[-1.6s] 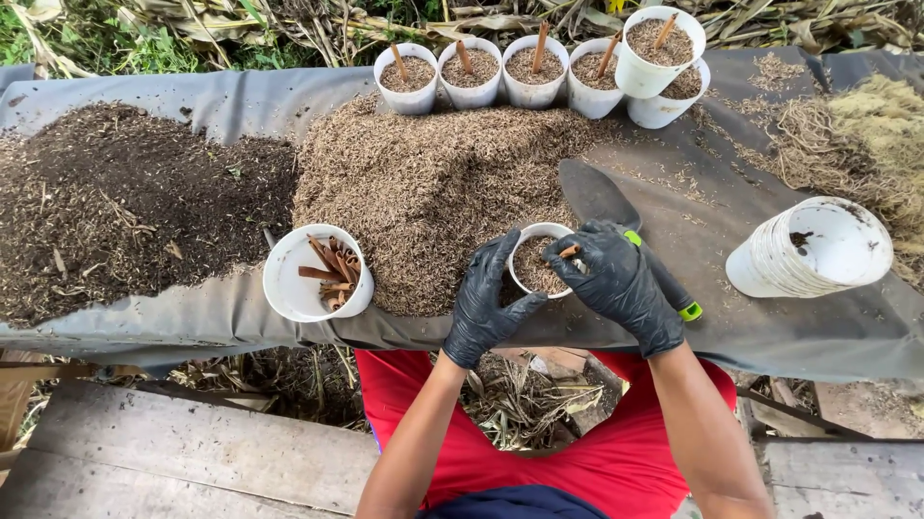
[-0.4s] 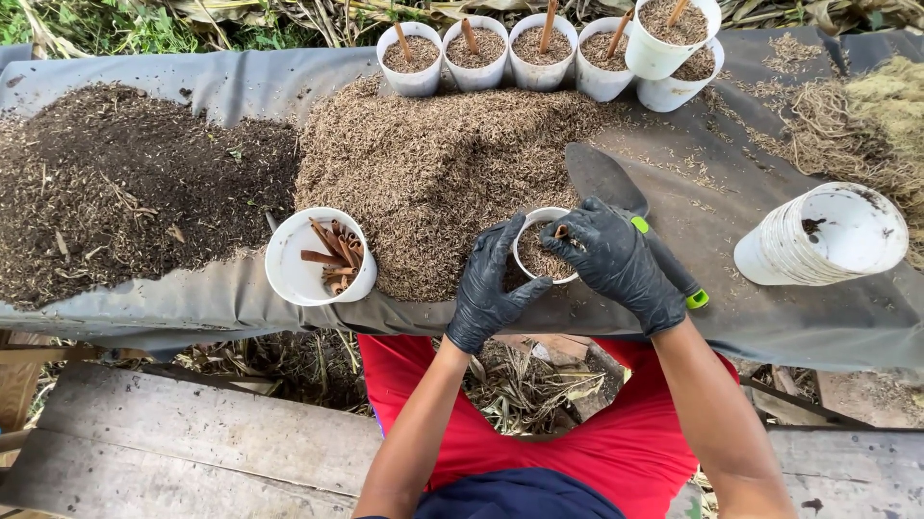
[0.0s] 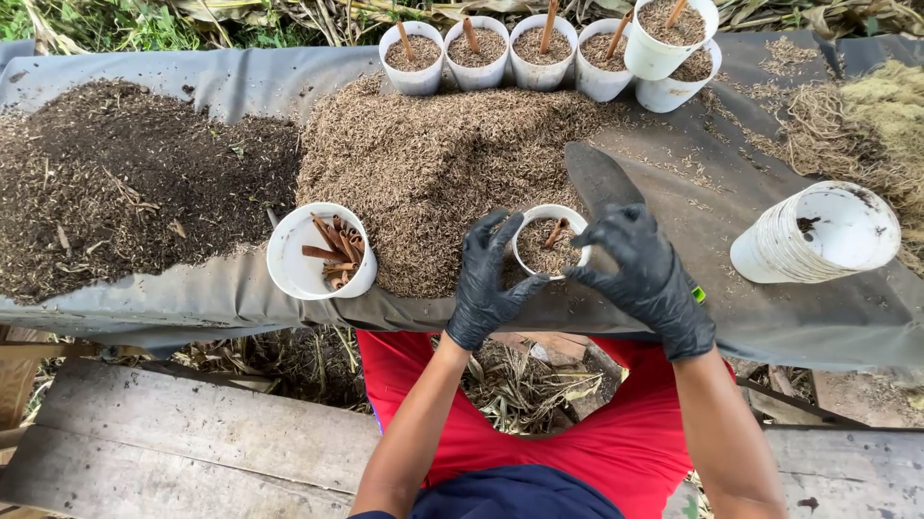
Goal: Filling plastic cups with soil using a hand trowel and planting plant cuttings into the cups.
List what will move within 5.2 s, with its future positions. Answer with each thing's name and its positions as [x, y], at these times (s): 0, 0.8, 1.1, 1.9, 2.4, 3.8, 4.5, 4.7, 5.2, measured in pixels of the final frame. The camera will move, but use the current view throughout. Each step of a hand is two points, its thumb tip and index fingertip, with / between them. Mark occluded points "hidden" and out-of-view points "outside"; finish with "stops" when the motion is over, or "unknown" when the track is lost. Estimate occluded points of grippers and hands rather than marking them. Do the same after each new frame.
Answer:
left hand: [549, 276]/[521, 218] [548, 281]/[539, 248] [548, 282]/[543, 240] [550, 289]/[542, 253] [554, 283]/[548, 227] [540, 299]/[548, 253] [536, 293]/[544, 246] [541, 289]/[549, 249] [550, 287]/[552, 250]
right hand: [562, 269]/[571, 240] [555, 291]/[565, 248] [553, 291]/[561, 239] [554, 293]/[558, 250] [554, 295]/[558, 234] [551, 297]/[549, 253] [557, 294]/[557, 251] [583, 263]/[566, 228] [553, 235]/[562, 201]

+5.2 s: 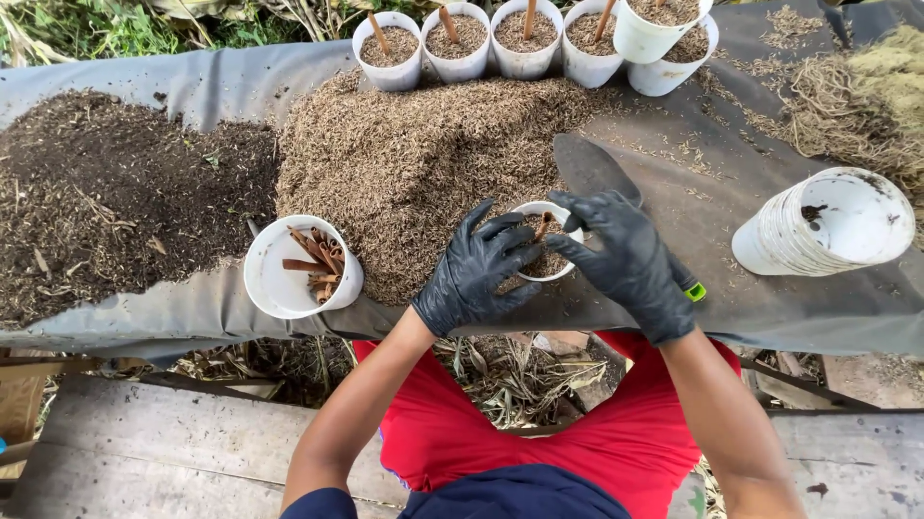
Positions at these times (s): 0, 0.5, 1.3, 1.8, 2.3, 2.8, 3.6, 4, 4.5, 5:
left hand: [544, 291]/[544, 252] [540, 292]/[541, 258] [487, 291]/[492, 201] [522, 292]/[518, 265] [523, 276]/[508, 267] [535, 285]/[528, 257] [536, 294]/[533, 237] [535, 295]/[540, 236] [533, 296]/[537, 238] [467, 279]/[490, 205]
right hand: [544, 238]/[552, 201] [535, 243]/[544, 218] [552, 298]/[550, 230] [556, 290]/[550, 233] [562, 293]/[566, 272] [547, 291]/[548, 259] [556, 288]/[550, 242] [553, 291]/[542, 240] [554, 292]/[546, 238] [559, 284]/[551, 237]

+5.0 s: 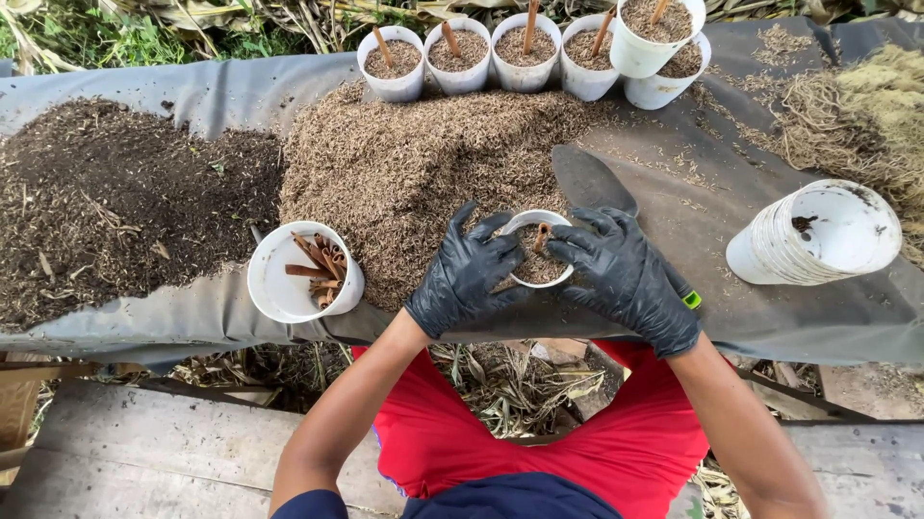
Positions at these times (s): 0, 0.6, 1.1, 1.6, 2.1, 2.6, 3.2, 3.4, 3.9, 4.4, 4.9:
left hand: [467, 287]/[490, 215] [471, 229]/[500, 229] [507, 259]/[508, 257] [522, 302]/[511, 248] [530, 292]/[520, 282] [531, 296]/[530, 273] [522, 298]/[529, 262] [522, 302]/[524, 248] [526, 303]/[540, 243] [530, 304]/[525, 249] [528, 293]/[520, 263]
right hand: [558, 293]/[549, 247] [554, 295]/[555, 263] [550, 294]/[551, 268] [544, 297]/[540, 263] [535, 292]/[548, 283] [542, 298]/[541, 275] [551, 297]/[552, 262] [547, 297]/[545, 244] [548, 298]/[539, 245] [552, 297]/[544, 246] [547, 295]/[548, 261]

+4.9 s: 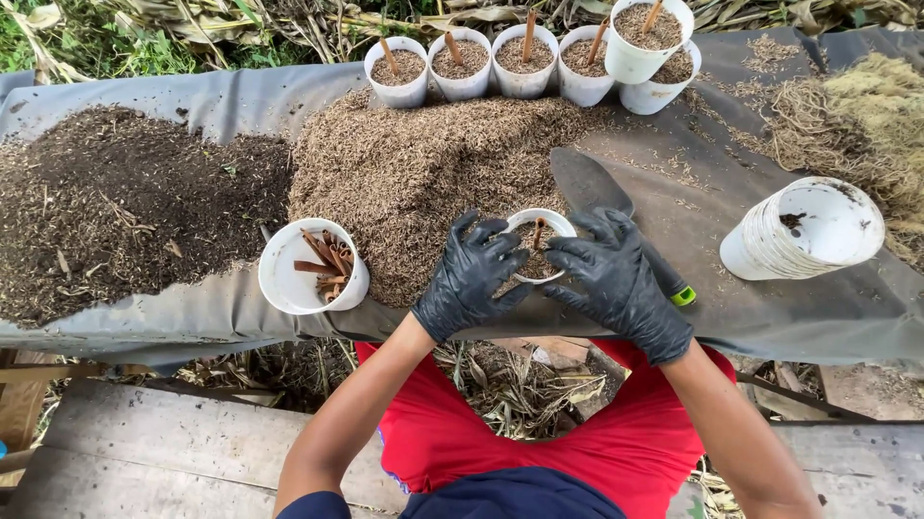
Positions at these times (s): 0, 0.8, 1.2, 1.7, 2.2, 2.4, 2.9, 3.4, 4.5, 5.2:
white plastic cup with potting mix: [537, 247] [536, 249] [518, 265] [518, 267] [523, 268] [518, 266] [523, 258] [524, 261] [522, 255] [526, 251]
black and green hand trowel: [616, 206] [618, 219] [629, 217] [578, 224] [555, 224] [572, 223] [624, 246] [634, 286] [640, 279] [633, 264]
left hand: [529, 289]/[522, 261] [534, 285]/[523, 274] [520, 301]/[514, 293] [523, 304]/[508, 270] [526, 305]/[499, 264] [520, 306]/[490, 266] [520, 293]/[507, 279] [510, 287]/[493, 251] [507, 282]/[496, 262] [509, 280]/[500, 254]
right hand: [548, 292]/[549, 259] [637, 270]/[650, 240] [657, 265]/[659, 240] [605, 259]/[614, 235] [587, 255]/[590, 230] [605, 253]/[609, 230] [670, 283]/[667, 246] [696, 315]/[677, 285] [708, 310]/[691, 271] [698, 296]/[683, 262]

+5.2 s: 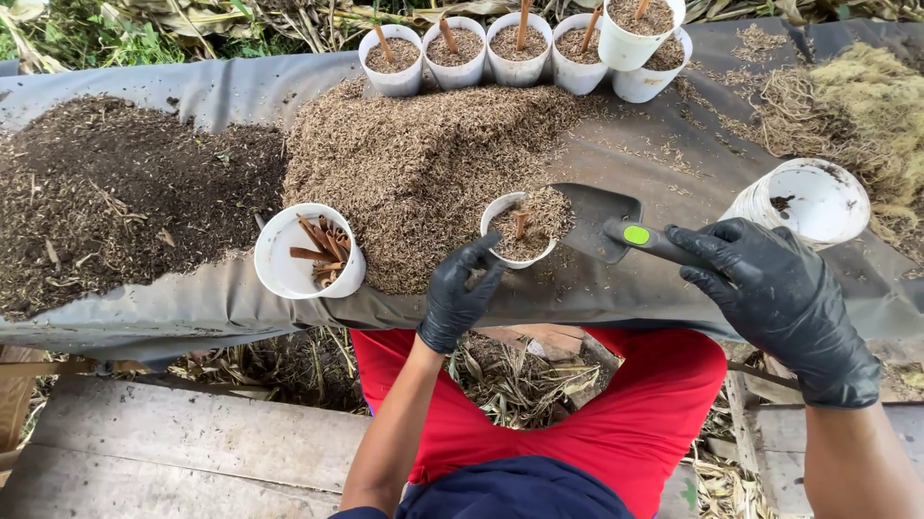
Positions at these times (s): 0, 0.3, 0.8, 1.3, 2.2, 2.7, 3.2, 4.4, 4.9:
black and green hand trowel: [624, 231] [626, 230] [630, 227] [629, 229] [612, 223] [621, 208] [612, 239] [608, 252] [627, 218]
left hand: [502, 260]/[493, 234] [508, 260]/[504, 244] [508, 258]/[500, 240] [508, 259]/[508, 244] [511, 261]/[502, 244] [537, 268]/[470, 208] [537, 258]/[479, 198] [528, 269]/[505, 213] [521, 276]/[500, 228]
right hand: [687, 269]/[672, 236] [690, 269]/[672, 235] [694, 264]/[675, 230] [699, 269]/[675, 234] [690, 243]/[642, 219] [679, 243]/[696, 223] [658, 291]/[665, 267] [636, 302]/[651, 285] [648, 265]/[664, 245]

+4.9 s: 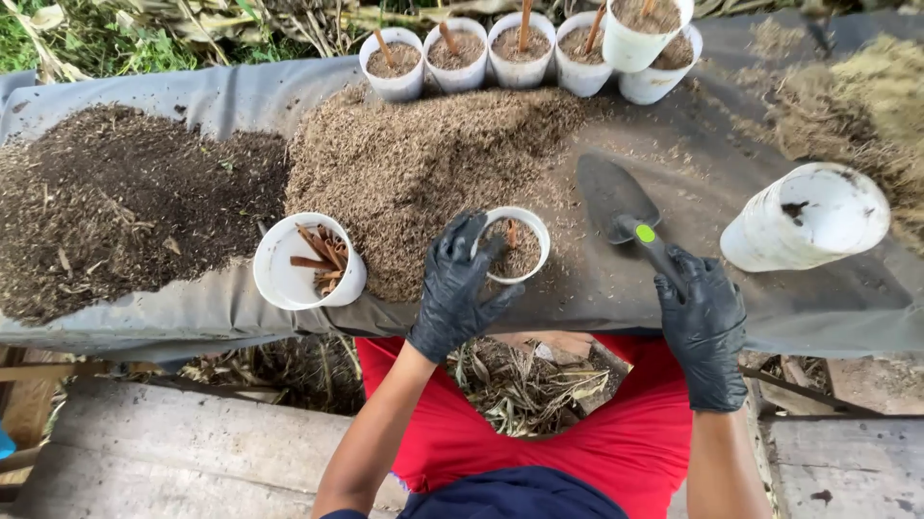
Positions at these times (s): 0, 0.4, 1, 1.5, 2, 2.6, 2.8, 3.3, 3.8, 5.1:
black and green hand trowel: [637, 223] [637, 212] [636, 209] [636, 209] [636, 209] [636, 209] [636, 209] [635, 210] [650, 218] [562, 184]
left hand: [526, 284]/[504, 235] [522, 295]/[513, 260] [506, 280]/[501, 245] [513, 280]/[504, 228] [516, 281]/[510, 230] [517, 288]/[510, 250] [514, 286]/[506, 243] [523, 273]/[487, 211] [524, 272]/[483, 212] [520, 277]/[481, 216]
right hand: [658, 272]/[675, 251] [656, 251]/[670, 229] [521, 287]/[531, 258] [518, 290]/[523, 237] [519, 294]/[519, 237] [514, 299]/[521, 254] [525, 291]/[530, 253] [622, 227]/[617, 203] [653, 233]/[677, 220] [568, 205]/[579, 181]

